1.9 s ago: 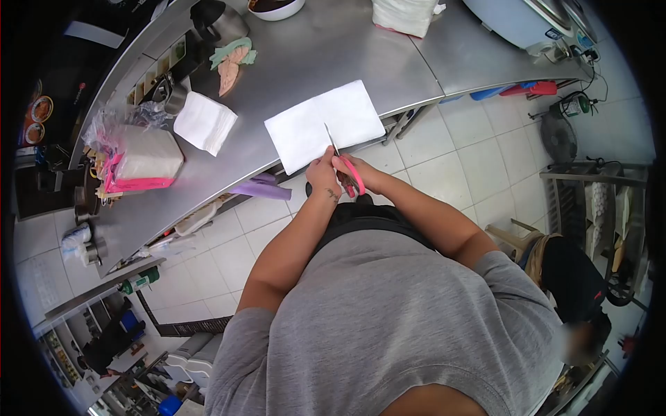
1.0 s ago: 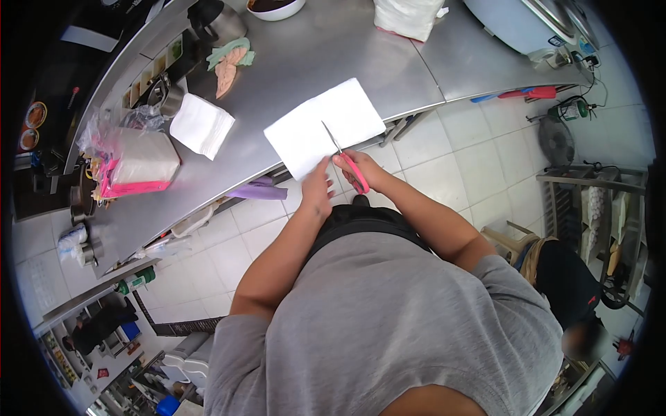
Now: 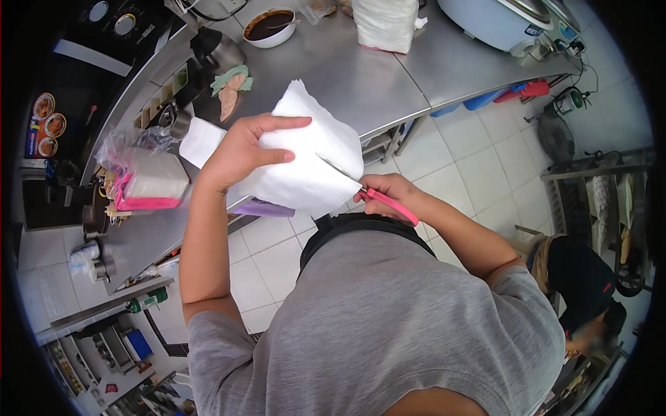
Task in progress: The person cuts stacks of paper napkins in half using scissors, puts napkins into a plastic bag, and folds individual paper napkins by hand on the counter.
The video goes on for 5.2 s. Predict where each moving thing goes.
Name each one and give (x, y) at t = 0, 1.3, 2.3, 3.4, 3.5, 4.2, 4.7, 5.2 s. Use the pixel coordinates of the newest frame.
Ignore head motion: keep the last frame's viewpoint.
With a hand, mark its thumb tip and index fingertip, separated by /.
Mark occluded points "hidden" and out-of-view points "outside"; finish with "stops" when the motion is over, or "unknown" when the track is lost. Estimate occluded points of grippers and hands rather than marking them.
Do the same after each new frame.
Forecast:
pink-handled scissors: (369, 192) (357, 203) (350, 205) (270, 60) (270, 60) (340, 71) (350, 68) (316, 110)
stack of white paper napkins: (307, 156) (323, 184) (344, 190) (257, 124) (271, 136) (280, 115) (293, 127) (265, 119)
half stack of white paper napkins: hidden hidden hidden hidden hidden (269, 74) (265, 52) (270, 51)
left hand: (294, 161)/(306, 123) (293, 191)/(311, 141) (319, 204)/(332, 143) (233, 119)/(252, 92) (256, 123)/(270, 98) (298, 120)/(283, 104) (308, 101)/(294, 81) (297, 127)/(294, 113)
right hand: (361, 213)/(357, 201) (344, 232)/(326, 173) (335, 201)/(327, 172) (281, 83)/(281, 88) (293, 105)/(295, 102) (370, 104)/(374, 88) (378, 106)/(373, 105) (333, 141)/(337, 148)

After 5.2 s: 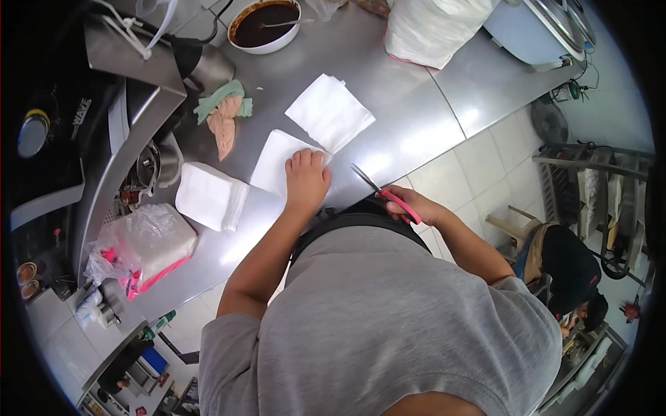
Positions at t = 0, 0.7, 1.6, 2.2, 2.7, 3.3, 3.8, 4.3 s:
pink-handled scissors: (384, 193) (351, 183) (345, 176) (343, 173) (402, 149) (417, 104) (428, 105) (428, 105)
stack of white paper napkins: (285, 164) (278, 163) (279, 162) (278, 162) (262, 159) (331, 126) (328, 128) (334, 109)
left hand: (327, 172)/(322, 154) (319, 165)/(316, 157) (317, 169)/(317, 160) (315, 168)/(317, 160) (284, 164)/(281, 157) (363, 142)/(353, 124) (326, 135)/(317, 135) (339, 126)/(312, 104)
right hand: (384, 205)/(379, 198) (348, 185)/(349, 191) (338, 178)/(341, 187) (333, 174)/(342, 184) (392, 154)/(391, 153) (425, 113)/(426, 100) (349, 129)/(350, 103) (355, 125)/(338, 89)

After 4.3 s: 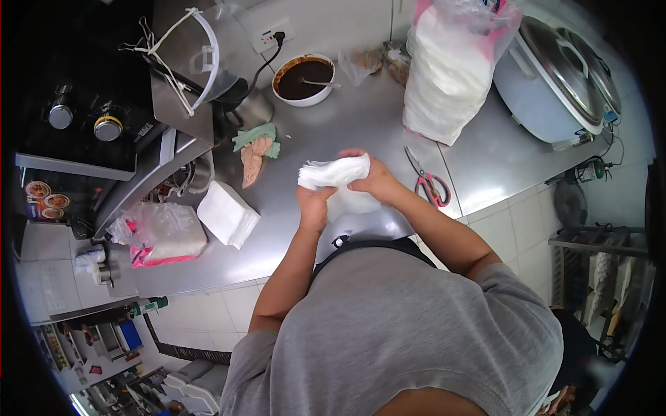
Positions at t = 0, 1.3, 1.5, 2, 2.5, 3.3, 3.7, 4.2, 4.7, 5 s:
stack of white paper napkins: (334, 172) (341, 196) stops
left hand: (335, 186)/(318, 163) (313, 192)/(303, 188) (320, 197)/(311, 196) (322, 203)/(314, 204) (316, 196)/(312, 201) (319, 204)/(312, 211) (311, 201)/(311, 207) (310, 204)/(307, 204) (346, 212)/(321, 179) (351, 212)/(317, 177)
right hand: (347, 188)/(341, 155) (366, 226)/(352, 210) (367, 228)/(353, 209) (369, 228)/(354, 209) (370, 228)/(355, 209) (360, 219)/(360, 211) (362, 221)/(362, 218) (367, 227)/(369, 223) (344, 212)/(347, 179) (343, 195)/(345, 177)

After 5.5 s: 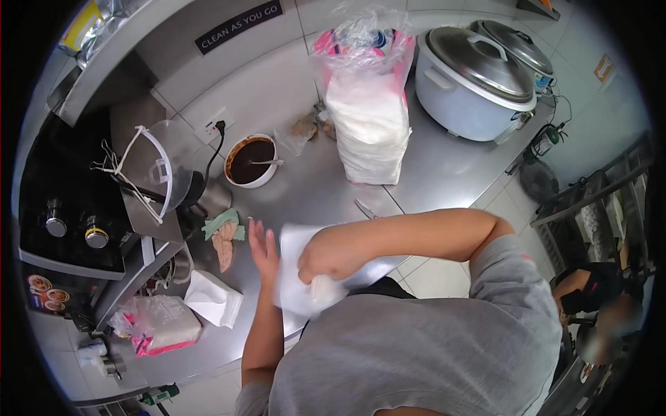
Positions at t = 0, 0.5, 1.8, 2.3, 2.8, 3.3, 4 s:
stack of white paper napkins: (310, 268) (349, 8) (370, 84) (375, 81) (380, 104) (378, 124) hidden
tall clear and pink plastic bag of napkins: (366, 104) (370, 107) (371, 103) (376, 102) (384, 102) (382, 106) (378, 112)
left hand: (271, 233)/(252, 221) (332, 47)/(330, 40) (339, 58)/(347, 30) (338, 56)/(344, 28) (353, 59)/(361, 26) (357, 66)/(369, 31) (285, 252)/(285, 231)
right hand: (314, 248)/(299, 248) outside (358, 73)/(352, 70) (360, 63)/(358, 56) (360, 97)/(354, 88) (361, 128)/(349, 87) (430, 132)/(436, 119)

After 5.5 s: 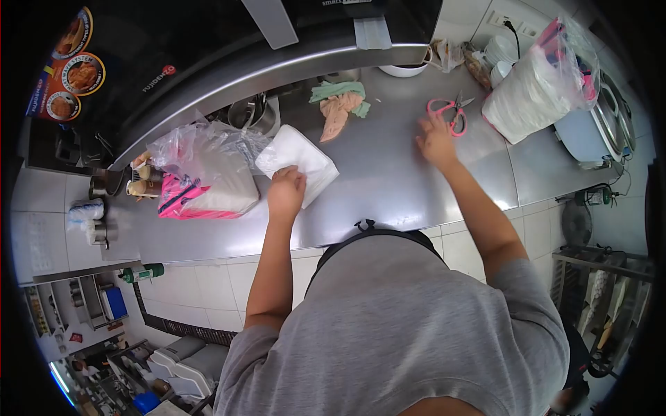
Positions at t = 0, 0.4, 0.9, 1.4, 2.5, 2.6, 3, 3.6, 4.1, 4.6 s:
single white paper napkin: (297, 161) (297, 161) (340, 191) (367, 179) (430, 163) (432, 167) (438, 167) (447, 158) (456, 165) (453, 168)
left hand: (303, 179)/(299, 176) (294, 173)/(294, 170) (309, 161)/(318, 160) (315, 170)/(325, 164) (407, 191)/(400, 173) (396, 199)/(388, 186) (402, 204)/(397, 195) (409, 183)/(397, 174) (398, 193)/(384, 192) (404, 198)/(388, 201)
right hand: (419, 139)/(421, 120) (390, 185)/(390, 169) (358, 207)/(367, 142) (389, 185)/(390, 170) (458, 164)/(463, 146) (464, 168)/(468, 151) (466, 167)/(469, 152) (467, 167)/(471, 153) (476, 169)/(477, 156) (478, 170)/(478, 157)

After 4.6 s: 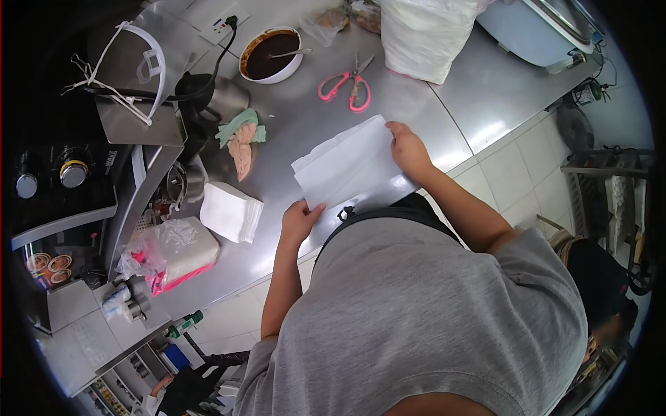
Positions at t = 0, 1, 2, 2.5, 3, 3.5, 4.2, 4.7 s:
single white paper napkin: (347, 162) (345, 156) (333, 174) (333, 174) (333, 174) (333, 174) hidden hidden
single white paper napkin: hidden hidden (227, 209) (268, 209) (287, 204) (283, 183) (338, 176) (336, 175)
left hand: (323, 206)/(311, 213) (342, 180)/(324, 157) (238, 221)/(232, 216) (234, 199)/(241, 195) (244, 207)/(249, 192) (272, 209)/(238, 171) (299, 197)/(298, 202) (295, 195)/(295, 199)
right hand: (396, 140)/(390, 124) (347, 177)/(339, 155) (343, 188)/(329, 167) (312, 220)/(289, 172) (336, 207)/(312, 168) (311, 176)/(303, 167) (376, 151)/(386, 151) (374, 149)/(383, 148)

